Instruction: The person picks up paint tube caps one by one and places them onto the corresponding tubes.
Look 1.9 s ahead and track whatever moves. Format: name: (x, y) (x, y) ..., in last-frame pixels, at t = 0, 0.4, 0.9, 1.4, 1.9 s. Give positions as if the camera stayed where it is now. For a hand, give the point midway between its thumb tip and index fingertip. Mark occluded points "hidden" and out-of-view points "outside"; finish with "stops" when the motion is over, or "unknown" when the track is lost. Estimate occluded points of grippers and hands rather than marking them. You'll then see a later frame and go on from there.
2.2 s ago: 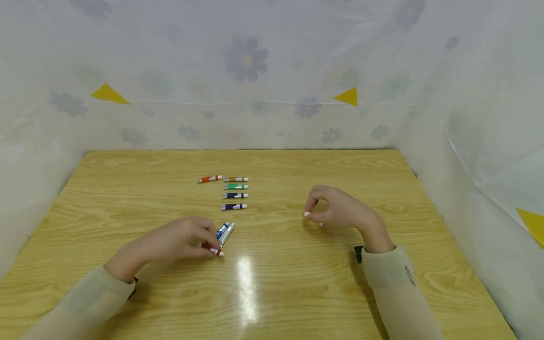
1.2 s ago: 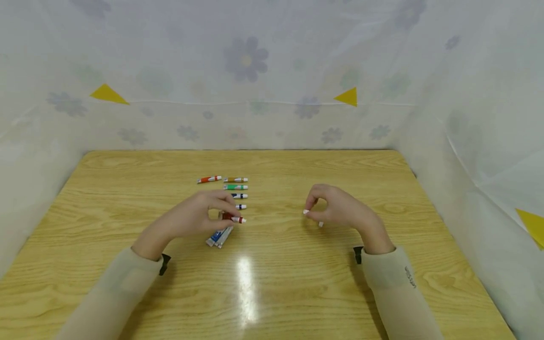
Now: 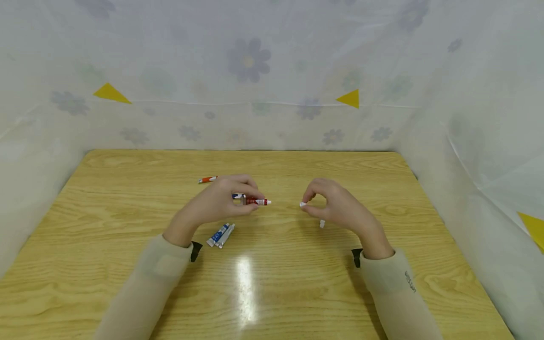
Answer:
dark red paint tube: (257, 201) (259, 202) (264, 204) (266, 207) (270, 209)
small white tube cap: (303, 204) (300, 203) (294, 206) (290, 209) (288, 211)
left hand: (263, 206) (266, 207) (270, 210) (274, 212) (277, 214)
right hand: (305, 208) (302, 207) (297, 209) (292, 211) (290, 214)

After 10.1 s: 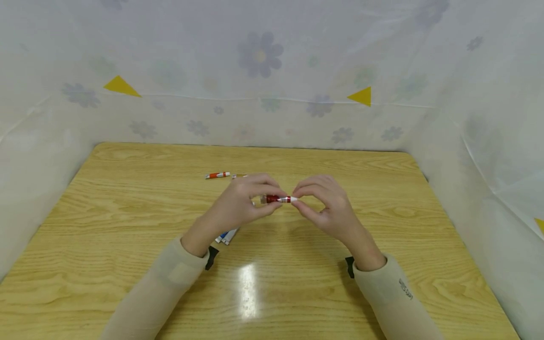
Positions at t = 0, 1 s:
dark red paint tube: (277, 199) (244, 175)
small white tube cap: (294, 199) (260, 176)
left hand: (286, 203) (254, 179)

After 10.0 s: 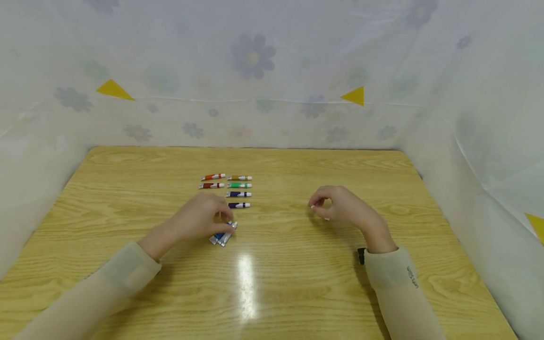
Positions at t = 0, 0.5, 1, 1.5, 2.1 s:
white paint tube: (228, 236) (232, 233) (236, 239) (242, 239) (249, 234)
blue paint tube: (218, 237) (224, 236) (233, 234) hidden hidden
left hand: (235, 229) (238, 234) (244, 240) (249, 243) (256, 237)

